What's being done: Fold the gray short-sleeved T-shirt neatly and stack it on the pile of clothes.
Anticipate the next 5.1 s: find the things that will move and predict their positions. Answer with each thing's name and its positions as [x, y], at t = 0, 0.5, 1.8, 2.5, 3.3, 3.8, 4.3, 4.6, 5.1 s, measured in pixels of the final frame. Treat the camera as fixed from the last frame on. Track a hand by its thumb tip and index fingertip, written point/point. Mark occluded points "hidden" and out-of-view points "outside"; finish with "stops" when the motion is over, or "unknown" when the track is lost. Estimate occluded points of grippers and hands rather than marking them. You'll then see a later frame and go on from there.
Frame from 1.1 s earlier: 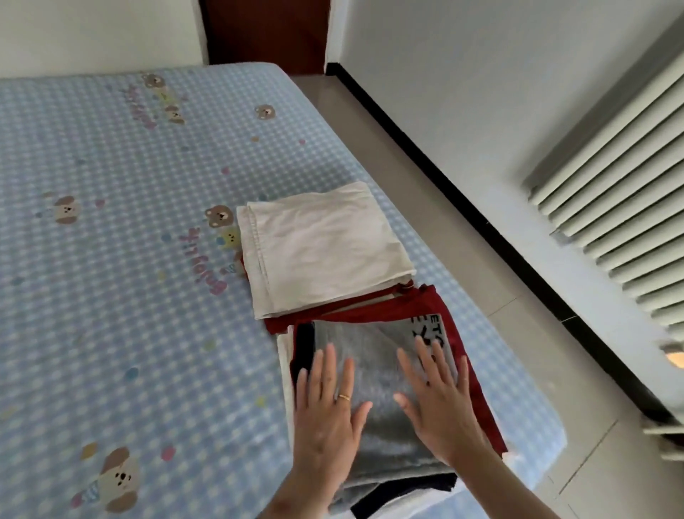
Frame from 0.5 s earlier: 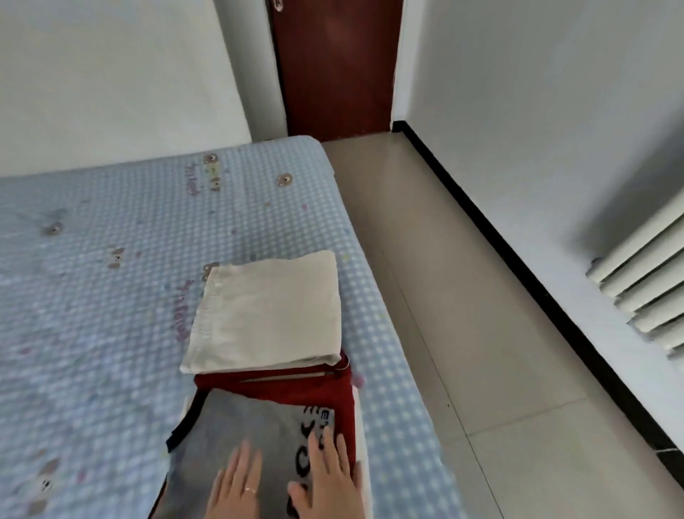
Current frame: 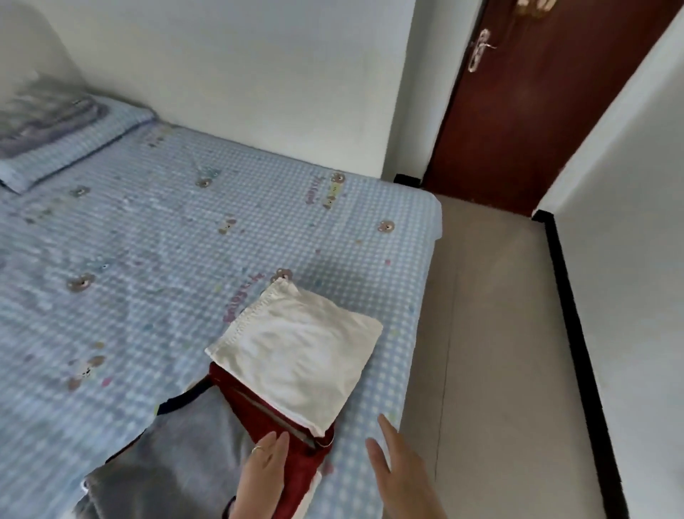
stack of folded clothes with white shorts on top: [296, 355] [296, 355] [303, 309] [373, 190] [357, 213] stops
stack of folded shirts with gray T-shirt on top: [187, 465] [187, 465] [187, 465] [187, 465] [187, 465] [187, 465] [206, 483] [201, 495] [235, 432]
left hand: [287, 442]/[282, 437] [298, 379]/[292, 395] [305, 320]/[287, 331] [376, 185]/[366, 199] [370, 225]/[363, 233] [327, 359]/[326, 364] [166, 505]/outside outside [209, 469]/[191, 506]
right hand: [369, 435]/[383, 402] [359, 306]/[362, 286] [315, 278]/[314, 288] [382, 166]/[379, 175] [386, 193]/[383, 182] [327, 285]/[323, 287] [218, 449]/[251, 415] [214, 461]/[225, 445] [243, 401]/[244, 396]

